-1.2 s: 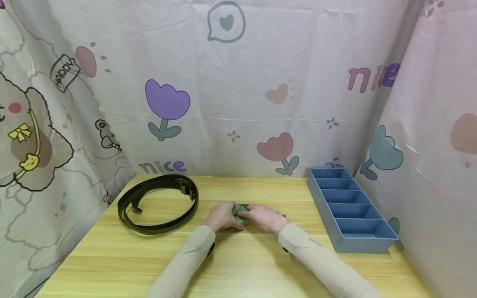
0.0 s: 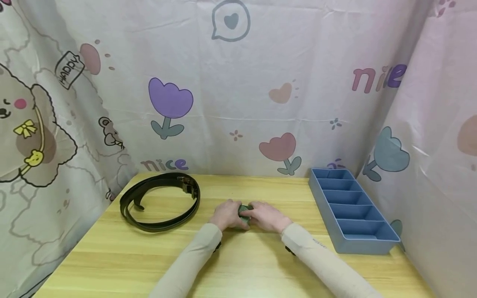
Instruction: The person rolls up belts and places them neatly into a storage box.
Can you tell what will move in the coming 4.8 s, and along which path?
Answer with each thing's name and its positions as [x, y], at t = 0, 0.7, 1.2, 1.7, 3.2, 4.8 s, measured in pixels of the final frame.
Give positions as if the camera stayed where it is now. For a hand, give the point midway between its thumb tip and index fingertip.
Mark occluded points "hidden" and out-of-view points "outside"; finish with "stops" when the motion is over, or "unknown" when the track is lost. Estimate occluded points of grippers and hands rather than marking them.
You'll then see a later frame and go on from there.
green belt: [244, 214] [246, 215] [245, 218] [247, 218] [307, 181] [341, 187]
left hand: [241, 221] [241, 225] [238, 228] [242, 225] [295, 233] [342, 253]
right hand: [238, 221] [245, 227] [244, 228] [244, 229] [300, 185] [338, 183]

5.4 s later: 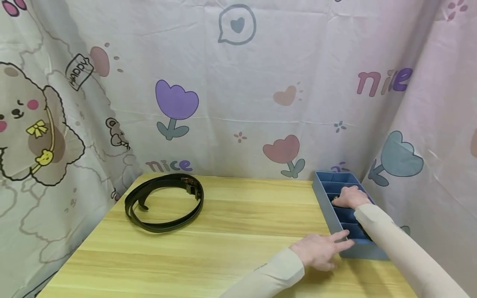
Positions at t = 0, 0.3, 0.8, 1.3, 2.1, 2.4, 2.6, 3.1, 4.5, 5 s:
black belt with silver buckle: [163, 202] [163, 202] [163, 202] [163, 202] [163, 202] [163, 202] [164, 202] [162, 201] [157, 199] [162, 188]
left hand: [345, 259] [345, 260] [341, 257] [299, 238] [210, 196] [199, 188] [194, 187] [186, 182] [181, 184] [186, 177]
right hand: [339, 202] [337, 205] [335, 195] [316, 198] [288, 221] [281, 223] [277, 223] [278, 224] [275, 223] [272, 223]

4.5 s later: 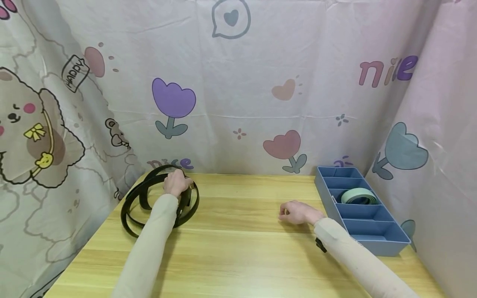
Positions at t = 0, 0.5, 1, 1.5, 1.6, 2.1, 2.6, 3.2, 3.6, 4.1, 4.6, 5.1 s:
black belt with silver buckle: [157, 199] [160, 187] [217, 180] [246, 196] [249, 197] [258, 198] [266, 198] [266, 199] [261, 204] [258, 205] [255, 206] [246, 207]
left hand: [180, 183] [185, 176] [241, 187] [271, 213] [272, 214] [269, 225] [256, 226] [236, 214] [243, 220] [265, 244] [262, 247] [273, 243]
right hand: [276, 221] [272, 220] [251, 192] [270, 195] [270, 200] [283, 196] [297, 190] [309, 198] [295, 208] [286, 202] [282, 211] [278, 218]

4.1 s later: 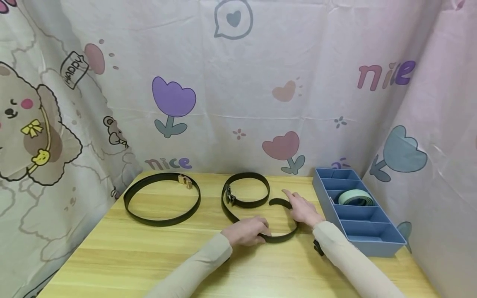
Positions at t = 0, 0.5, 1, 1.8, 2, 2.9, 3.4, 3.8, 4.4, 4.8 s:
black belt with silver buckle: [257, 205] [255, 206] [245, 207] stops
left hand: [263, 244] [260, 247] [271, 243] [269, 238] [268, 237] [271, 239] [275, 237] [272, 239] stops
right hand: [284, 203] [281, 211] [276, 218] [271, 241] [272, 241] [276, 240] stops

